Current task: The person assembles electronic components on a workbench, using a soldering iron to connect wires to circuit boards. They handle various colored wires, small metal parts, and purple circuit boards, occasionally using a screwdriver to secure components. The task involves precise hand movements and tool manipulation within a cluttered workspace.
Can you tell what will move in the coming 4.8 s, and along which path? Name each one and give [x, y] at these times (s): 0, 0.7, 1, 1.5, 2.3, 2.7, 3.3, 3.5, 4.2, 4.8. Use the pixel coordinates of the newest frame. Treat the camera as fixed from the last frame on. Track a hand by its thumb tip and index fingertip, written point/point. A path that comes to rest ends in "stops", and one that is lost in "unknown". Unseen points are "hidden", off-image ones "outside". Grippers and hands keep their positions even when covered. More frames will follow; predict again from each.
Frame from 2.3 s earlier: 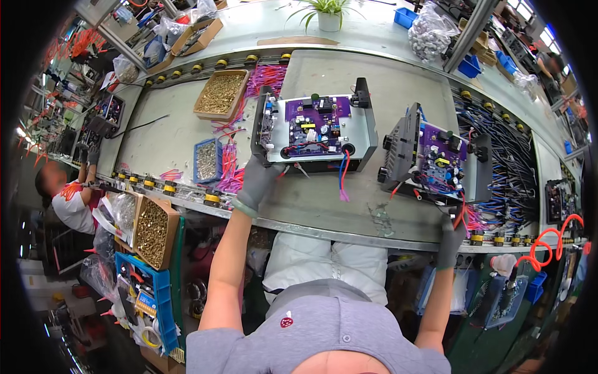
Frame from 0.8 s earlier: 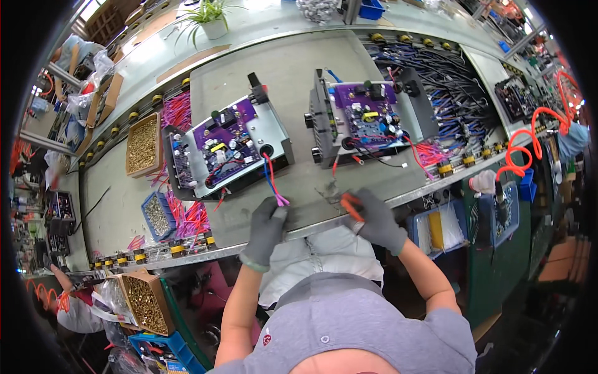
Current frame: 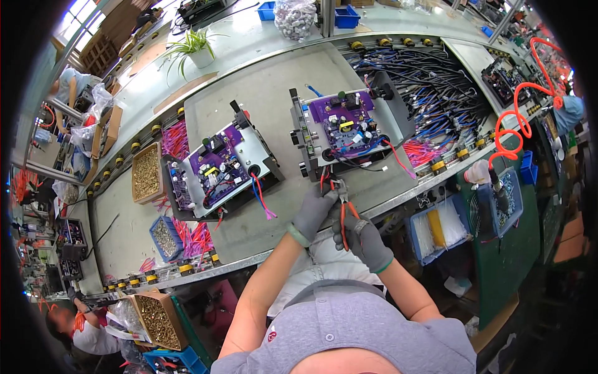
open metal chassis with purple circuit board: [221, 170] [221, 170] [227, 165] [261, 151] [260, 162] [267, 162] [260, 165] stops
orange-handled pliers: [346, 211] [405, 162] [408, 160] [413, 159] [424, 156] stops
left hand: [336, 193]/[339, 187] [216, 248]/[215, 243] [234, 231]/[215, 210] [251, 214]/[239, 194] [255, 199]/[242, 189] [260, 217]/[248, 202] [250, 164]/[242, 145] [246, 166]/[239, 150] [243, 165]/[241, 153] [241, 175]/[238, 160]
right hand: [347, 218]/[336, 215] [405, 171]/[406, 158] [409, 164]/[411, 142] [378, 138]/[380, 117] [319, 144]/[308, 112] [273, 110]/[276, 106] [276, 123]/[270, 116] [275, 122]/[267, 116] [286, 123]/[292, 122] [285, 132]/[272, 130]

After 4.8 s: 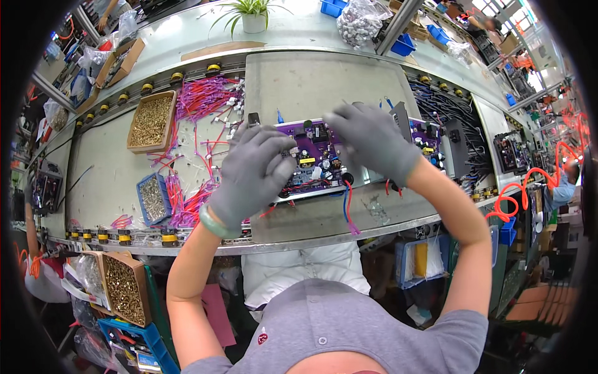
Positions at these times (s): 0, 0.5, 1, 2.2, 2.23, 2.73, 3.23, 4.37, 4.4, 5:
left hand: [290, 161]/[292, 145] [332, 188]/[344, 164] [340, 169]/[337, 162] [298, 199]/[303, 195] [298, 201]/[302, 197] [302, 204]/[303, 200] [301, 203]/[300, 199] [343, 162]/[333, 152] [341, 162]/[333, 153] [340, 141]/[335, 157]
right hand: [343, 134]/[330, 126] [336, 189]/[333, 177] [332, 176]/[335, 164] [338, 156]/[338, 152] [340, 156]/[340, 153] [339, 157]/[336, 154] [334, 154]/[336, 152] [340, 159]/[336, 151] [337, 159]/[333, 151] [343, 151]/[349, 148]

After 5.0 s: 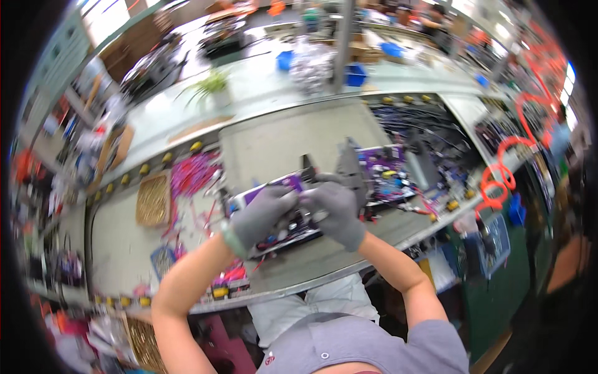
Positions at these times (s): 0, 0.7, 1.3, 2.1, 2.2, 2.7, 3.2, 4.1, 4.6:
left hand: [298, 194]/[298, 209] [276, 246]/[276, 235] [275, 245]/[271, 239] [262, 236]/[257, 230] [246, 205]/[242, 212] [234, 194]/[244, 203] [232, 195]/[245, 203] [229, 197]/[243, 204] [227, 196]/[242, 201]
right hand: [302, 202]/[306, 198] [309, 196]/[307, 197] [298, 196]/[296, 196] [287, 257]/[286, 248] [278, 258]/[276, 246] [268, 246]/[264, 232] [255, 258]/[251, 246] [266, 245]/[267, 241] [257, 248]/[261, 243]

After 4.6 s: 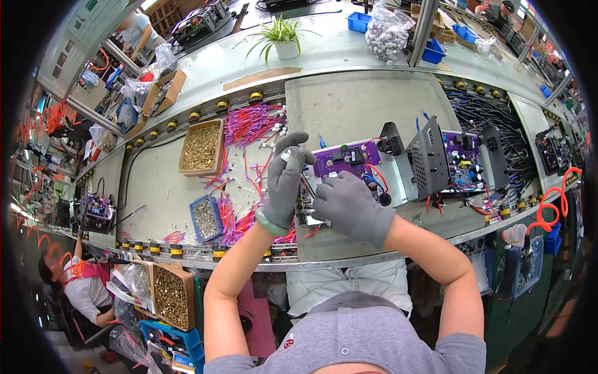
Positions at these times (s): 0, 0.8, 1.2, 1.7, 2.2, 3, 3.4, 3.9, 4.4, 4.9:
left hand: [296, 151]/[311, 160] [319, 181]/[316, 158] [310, 171]/[300, 169] [297, 191]/[300, 161] [297, 192]/[297, 160] [320, 179]/[309, 177] [310, 190]/[294, 161] [311, 197]/[302, 167] [270, 154]/[272, 148] [266, 153]/[265, 156]
right hand: [318, 214]/[324, 209] [317, 179]/[312, 175] [316, 182]/[316, 171] [324, 173]/[322, 168] [328, 179]/[327, 176] [322, 193]/[321, 184] [318, 168]/[320, 171] [314, 173]/[323, 180] [375, 167]/[368, 154] [363, 178]/[363, 175]

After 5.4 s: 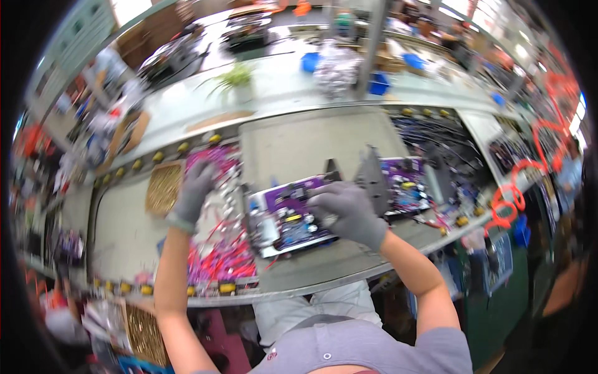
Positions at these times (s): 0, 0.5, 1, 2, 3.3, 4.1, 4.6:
short wire with white connectors: [207, 166] [281, 184] [287, 186] [254, 196] hidden hidden hidden
left hand: [212, 175]/[215, 167] [279, 200]/[277, 199] [286, 212]/[280, 205] [251, 202]/[242, 190] [203, 235]/[204, 235] [178, 204]/[172, 202] [163, 190]/[161, 192]
right hand: [317, 211]/[315, 206] [317, 206]/[316, 203] [318, 208]/[317, 204] [269, 201]/[268, 196] [348, 187]/[342, 170] [438, 234]/[434, 220] [487, 271]/[493, 265]

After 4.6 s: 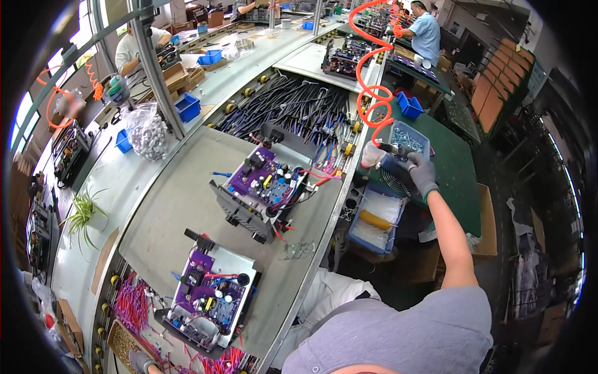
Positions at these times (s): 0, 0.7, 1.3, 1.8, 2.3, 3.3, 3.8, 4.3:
pneumatic screwdriver with orange coiled hose: [404, 155] [407, 143] [262, 327] outside [120, 309] [127, 315] [255, 287] [362, 170]
left hand: [131, 349]/[132, 351] [102, 312]/[106, 308] [205, 295]/[222, 286] [217, 307]/[232, 288] [269, 289]/[243, 279] [268, 291]/[245, 280] [275, 312]/[261, 303] [287, 311]/[280, 303]
right hand: [409, 163]/[409, 154] [400, 148]/[407, 135] [312, 259]/[249, 204] [271, 319]/[222, 277] [141, 260]/[133, 243] [142, 272]/[133, 256] [284, 209]/[229, 211] [346, 173]/[351, 169]

